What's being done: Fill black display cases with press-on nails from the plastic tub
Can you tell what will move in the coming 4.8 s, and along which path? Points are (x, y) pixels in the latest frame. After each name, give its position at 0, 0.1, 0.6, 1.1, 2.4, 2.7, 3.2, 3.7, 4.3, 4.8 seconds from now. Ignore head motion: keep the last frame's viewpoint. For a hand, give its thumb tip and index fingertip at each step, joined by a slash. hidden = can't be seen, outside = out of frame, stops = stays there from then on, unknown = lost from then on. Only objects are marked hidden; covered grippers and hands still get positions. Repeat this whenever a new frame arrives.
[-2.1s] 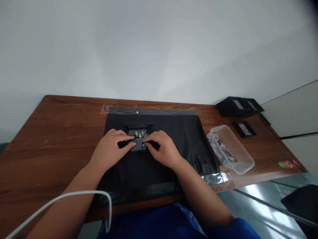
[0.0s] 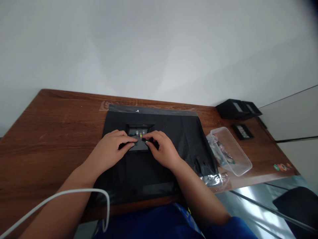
left hand: (133, 142)/(137, 142) (133, 143)/(136, 143) (132, 140)/(134, 144) (136, 140)/(139, 144) (146, 152)/(146, 147) (144, 156)/(144, 152) (134, 141)/(133, 137) (136, 144)/(134, 140) (134, 146)/(132, 143) (136, 145)/(133, 142)
right hand: (149, 142)/(142, 139) (148, 143)/(141, 140) (146, 143)/(140, 142) (139, 146)/(139, 147) (143, 152)/(142, 154) (140, 154)/(140, 155) (145, 144)/(145, 140) (145, 147)/(144, 144) (146, 146)/(141, 145) (141, 147)/(143, 146)

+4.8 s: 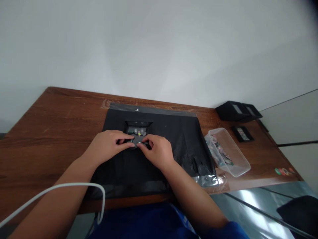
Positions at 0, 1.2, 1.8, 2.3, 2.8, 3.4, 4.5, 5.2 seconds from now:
left hand: (135, 142)/(132, 139) (130, 136)/(129, 131) (130, 136)/(128, 135) (130, 135)/(128, 131) (135, 137)/(134, 129) (134, 138)/(133, 130) (131, 141)/(133, 137) (135, 140)/(133, 129)
right hand: (139, 144)/(142, 144) (139, 144)/(140, 143) (136, 145)/(140, 148) (136, 146)/(140, 149) (135, 146)/(141, 150) (139, 141)/(143, 145) (142, 145)/(139, 143) (138, 145)/(136, 143)

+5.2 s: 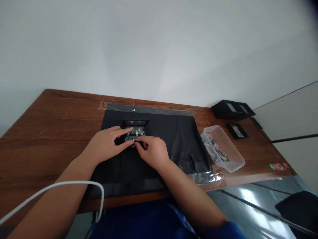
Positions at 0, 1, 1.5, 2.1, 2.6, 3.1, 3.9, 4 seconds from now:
left hand: (133, 139)/(131, 129) (125, 133)/(125, 130) (127, 136)/(127, 131) (126, 134)/(125, 134) (139, 147)/(140, 149) (139, 142)/(139, 142) (138, 142)/(138, 141) (137, 142)/(136, 141)
right hand: (136, 144)/(134, 142) (147, 141)/(146, 139) (145, 143)/(140, 142) (143, 141)/(140, 140) (143, 145)/(135, 147) (140, 143)/(135, 141) (146, 139)/(144, 135) (142, 139)/(141, 139)

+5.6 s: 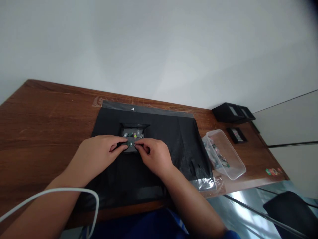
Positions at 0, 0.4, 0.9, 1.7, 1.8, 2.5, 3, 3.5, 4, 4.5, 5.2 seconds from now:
left hand: (122, 145)/(125, 142) (126, 147)/(127, 143) (123, 144)/(127, 142) (126, 146)/(129, 142) (126, 146)/(129, 143) (128, 147)/(129, 146) (131, 148)/(135, 150) (138, 149)/(137, 156) (134, 142)/(132, 151) (137, 148)/(137, 156) (136, 146)/(136, 148)
right hand: (137, 146)/(133, 145) (136, 147)/(132, 145) (138, 148)/(134, 147) (136, 149)/(134, 147) (134, 150)/(134, 148) (131, 154)/(130, 152) (127, 153)/(134, 152) (136, 149)/(138, 148) (132, 155)/(136, 137) (129, 157)/(132, 148) (138, 146)/(133, 143)

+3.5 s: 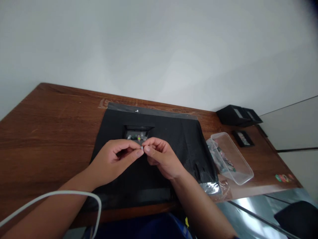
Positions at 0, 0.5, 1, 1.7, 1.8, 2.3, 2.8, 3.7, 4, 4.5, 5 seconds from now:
small translucent adhesive tab: (142, 147) (138, 144) (141, 149) (142, 145) (141, 145) (140, 146) (139, 143) (141, 147) (142, 147) (141, 149) (143, 173)
left hand: (142, 150)/(142, 157) (138, 143)/(136, 151) (141, 149)/(142, 157) (140, 147)/(140, 150) (140, 146)/(140, 149) (137, 145)/(138, 151) (137, 142)/(138, 146) (139, 147)/(140, 151) (139, 148)/(141, 151) (141, 149)/(141, 154) (139, 145)/(138, 150)
right hand: (140, 150)/(142, 149) (136, 156)/(140, 138) (133, 158)/(136, 149) (142, 147)/(138, 144) (141, 148)/(137, 146) (138, 151)/(137, 145) (137, 151)/(136, 145) (137, 150)/(139, 149) (139, 151)/(137, 147) (136, 154)/(135, 145) (141, 149)/(140, 144)

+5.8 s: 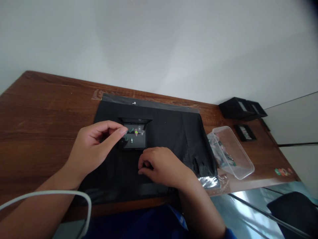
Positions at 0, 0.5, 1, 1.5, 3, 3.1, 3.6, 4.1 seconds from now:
small translucent adhesive tab: hidden hidden hidden (137, 154) (138, 139) (138, 140) (138, 141) (143, 135)
left hand: (125, 130)/(125, 133) (131, 135)/(131, 136) (147, 156)/(146, 159) (139, 153)/(139, 152) (143, 145)/(137, 146) (143, 145)/(137, 145) (142, 145)/(137, 146) (130, 130)/(128, 137)
right hand: (141, 172)/(140, 173) (133, 163)/(139, 165) (135, 153)/(139, 158) (134, 154)/(138, 159) (137, 144)/(134, 139) (137, 145)/(134, 140) (136, 146)/(133, 140) (142, 139)/(140, 135)

